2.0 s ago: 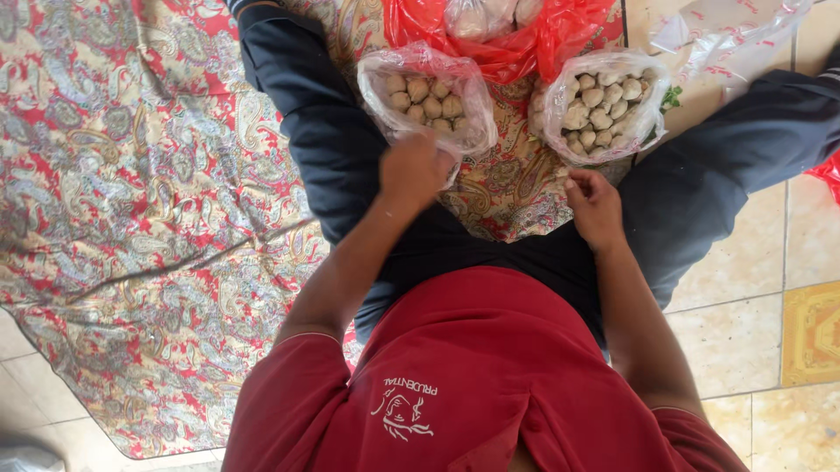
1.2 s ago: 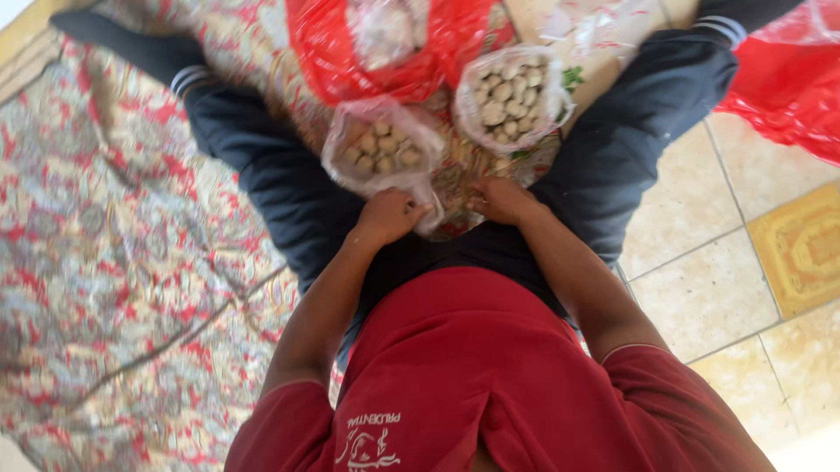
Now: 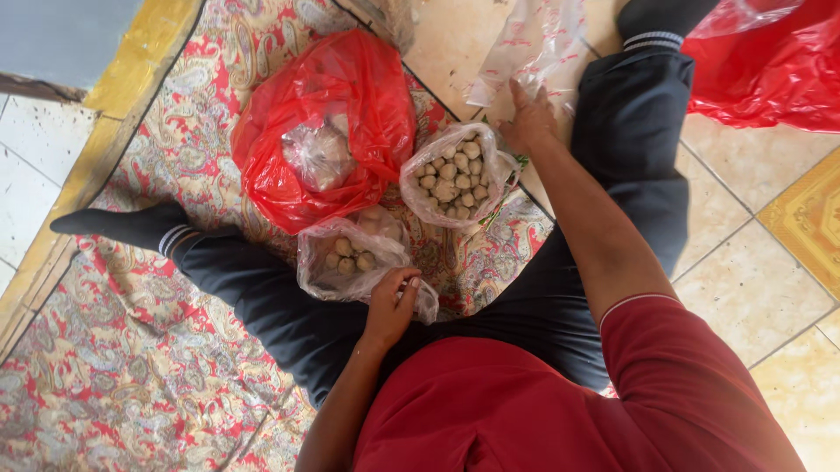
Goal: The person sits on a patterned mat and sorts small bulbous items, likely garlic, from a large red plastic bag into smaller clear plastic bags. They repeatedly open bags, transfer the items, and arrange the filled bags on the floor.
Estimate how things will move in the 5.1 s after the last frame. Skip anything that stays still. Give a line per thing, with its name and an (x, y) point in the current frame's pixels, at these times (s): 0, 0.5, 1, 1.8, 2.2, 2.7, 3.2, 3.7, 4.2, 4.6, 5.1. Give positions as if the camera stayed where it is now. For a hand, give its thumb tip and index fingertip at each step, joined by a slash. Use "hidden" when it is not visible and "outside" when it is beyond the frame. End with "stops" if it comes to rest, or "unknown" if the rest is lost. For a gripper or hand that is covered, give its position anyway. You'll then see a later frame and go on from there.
clear bag of tan balls: (348, 258) (348, 258) (348, 258) (348, 258) (348, 258) (344, 245) (346, 244) (209, 230) (225, 266) stops
clear plastic bag with red print: (745, 14) (723, 27) (752, 34) (431, 229) (438, 233) (458, 192) (431, 210) (319, 153) (410, 186) (484, 201) (474, 202)
crumpled empty clear bag: (421, 299) (418, 305) (421, 318) hidden hidden (400, 275) (400, 275) (400, 275) (400, 275) (400, 276) (397, 283)
left hand: (416, 280)/(417, 272) (405, 279)/(410, 271) (433, 278)/(437, 271) (381, 229)/(363, 191) (389, 267)/(381, 252) (319, 250)/(273, 243) (312, 248)/(316, 239) (174, 243)/(174, 235) (327, 274)/(310, 256) (366, 280)/(375, 264) (382, 298)/(383, 274)
right hand: (495, 126)/(514, 76) (759, 12)/outside (806, 27)/(779, 55) (445, 335)/(440, 312) (452, 314)/(443, 270) (443, 232)/(456, 215) (394, 249)/(397, 248) (281, 208)/(288, 191) (390, 239)/(389, 227) (465, 252)/(466, 236) (454, 259)/(453, 245)

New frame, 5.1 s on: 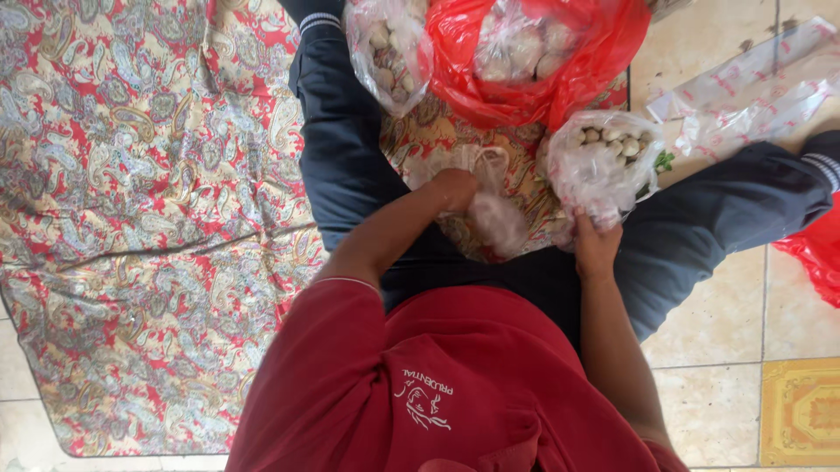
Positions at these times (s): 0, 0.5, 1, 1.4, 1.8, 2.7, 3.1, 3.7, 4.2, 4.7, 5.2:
clear plastic bag with red print: (593, 186) (593, 187) (665, 193) (620, 184) (540, 184) (494, 188) (527, 214) (522, 218) (522, 216) (513, 218) (503, 212)
crumpled empty clear bag: (483, 199) outside hidden hidden hidden hidden hidden outside stops
left hand: (477, 198)/(491, 180) (433, 1)/outside (323, 131)/(283, 127) (317, 167)/(299, 153) (356, 134)/(350, 120) (529, 183)/(541, 180) (483, 210)/(483, 196) (488, 219)/(480, 212) (489, 214)/(482, 207) (487, 195)/(493, 192) (472, 192)/(479, 195)
right hand: (580, 208)/(586, 198) (583, 210)/(588, 202) (678, 215)/(665, 201) (613, 202)/(614, 195) (533, 228)/(530, 194) (499, 246)/(497, 245) (582, 192)/(584, 187) (556, 180)/(561, 166) (553, 192)/(563, 175) (584, 219)/(559, 205) (492, 207)/(498, 204)

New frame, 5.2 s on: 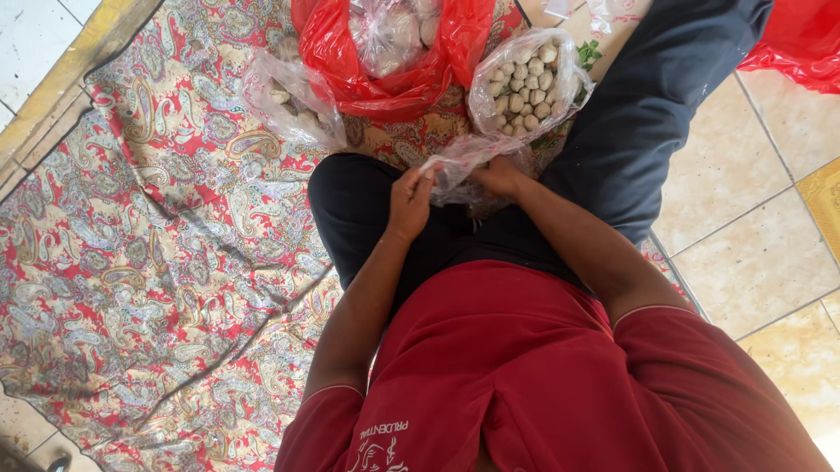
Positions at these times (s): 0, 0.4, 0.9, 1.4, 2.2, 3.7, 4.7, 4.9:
clear bag of small pale balls: (526, 88) (532, 80) (536, 78) (540, 76) (537, 79) (517, 106) stops
clear plastic bag with red print: (472, 170) (482, 168) (481, 165) (483, 163) (486, 162) (481, 168) (473, 190) (467, 207)
left hand: (430, 172)/(440, 171) (442, 170)/(450, 171) (442, 169)/(450, 169) (441, 168)/(449, 167) (441, 165)/(449, 167) (441, 169)/(442, 138) (491, 220)/(450, 147) (510, 205)/(480, 128)
right hand: (461, 171)/(468, 163) (554, 90)/(596, 66) (597, 69)/(589, 71) (585, 86)/(598, 55) (554, 105)/(575, 69) (519, 163)/(517, 148) (481, 197)/(490, 196) (444, 238)/(465, 234)

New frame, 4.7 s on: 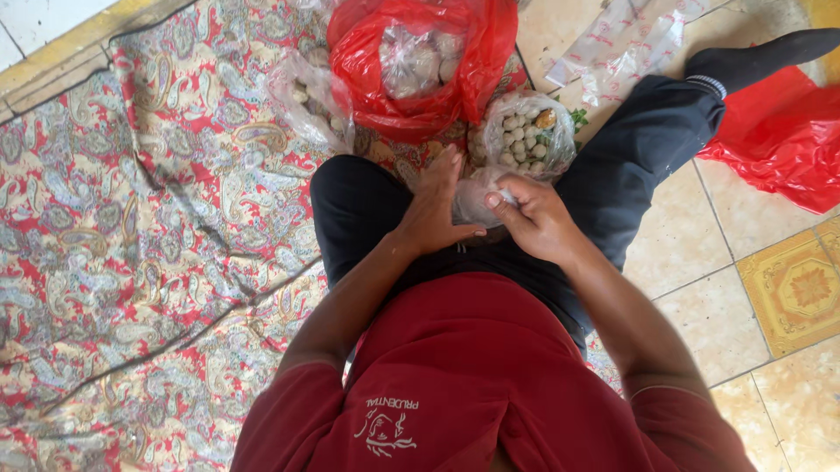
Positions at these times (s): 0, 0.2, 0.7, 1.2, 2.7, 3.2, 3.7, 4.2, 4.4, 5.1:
clear plastic bag with red print: (479, 197) (477, 205) (497, 143) (488, 191) (527, 207) (469, 199) (458, 186) (460, 179) (463, 187) (467, 184)
left hand: (488, 231)/(464, 156) (506, 220)/(490, 146) (494, 200)/(498, 176) (471, 201)/(466, 202) (489, 208)/(476, 209) (456, 212)/(451, 207) (471, 194)/(472, 203) (464, 172)/(482, 178) (469, 177)/(489, 183) (478, 193)/(479, 197)
right hand: (489, 200)/(496, 201) (472, 210)/(486, 215) (540, 50)/(527, 73) (491, 188)/(485, 173) (504, 164)/(493, 168) (480, 194)/(475, 184) (472, 187)/(470, 186) (474, 197)/(476, 187) (476, 195)/(482, 186) (475, 203)/(468, 180)

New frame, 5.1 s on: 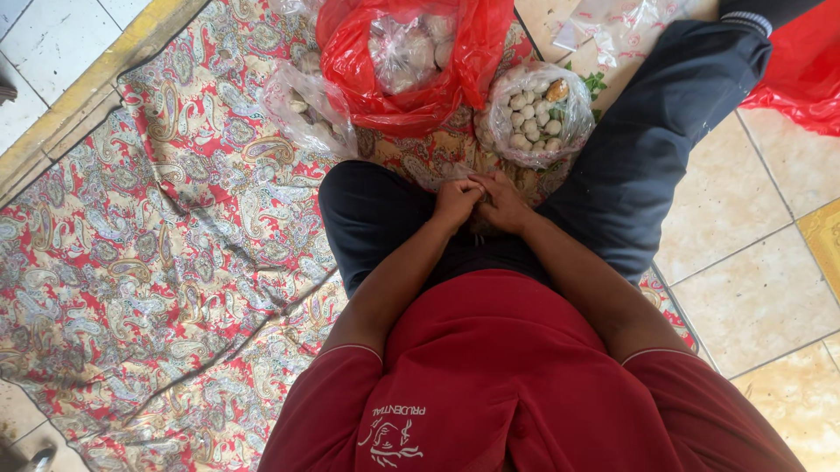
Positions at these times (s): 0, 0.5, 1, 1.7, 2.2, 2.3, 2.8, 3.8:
clear bag of small pale balls: (538, 114) (538, 114) (536, 115) (538, 108) (573, 127) (560, 130) (545, 152) (511, 184)
clear plastic bag with red print: (470, 181) (465, 186) (415, 152) stops
left hand: (482, 189)/(484, 192) (472, 207)/(469, 207) (437, 154)/(423, 131) (475, 111)/(469, 108) (542, 124)/(550, 121) (566, 135)/(573, 126) (542, 184)/(539, 181) (497, 164)/(503, 158)
right hand: (479, 200)/(469, 177) (469, 196)/(474, 187) (579, 118)/(600, 109) (633, 103)/(645, 108) (643, 115)/(642, 110) (671, 99)/(668, 98) (589, 117)/(582, 120) (514, 198)/(513, 184)

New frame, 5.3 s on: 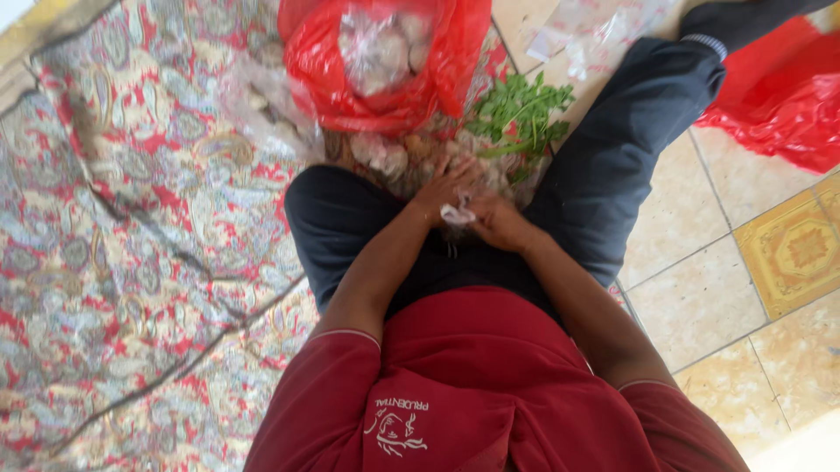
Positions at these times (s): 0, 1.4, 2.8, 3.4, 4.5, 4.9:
clear bag of small pale balls: (470, 177) (478, 169) (468, 174) (433, 172) (440, 167) (448, 167)
left hand: (471, 216)/(484, 186) (463, 203)/(474, 151) (438, 158)/(440, 166) (494, 202)/(486, 164) (456, 168)/(465, 167) (466, 188)/(466, 157)
right hand: (468, 220)/(457, 215) (495, 201)/(490, 154) (533, 158)/(526, 169) (483, 200)/(483, 194) (508, 182)/(509, 178) (500, 167)/(496, 176)

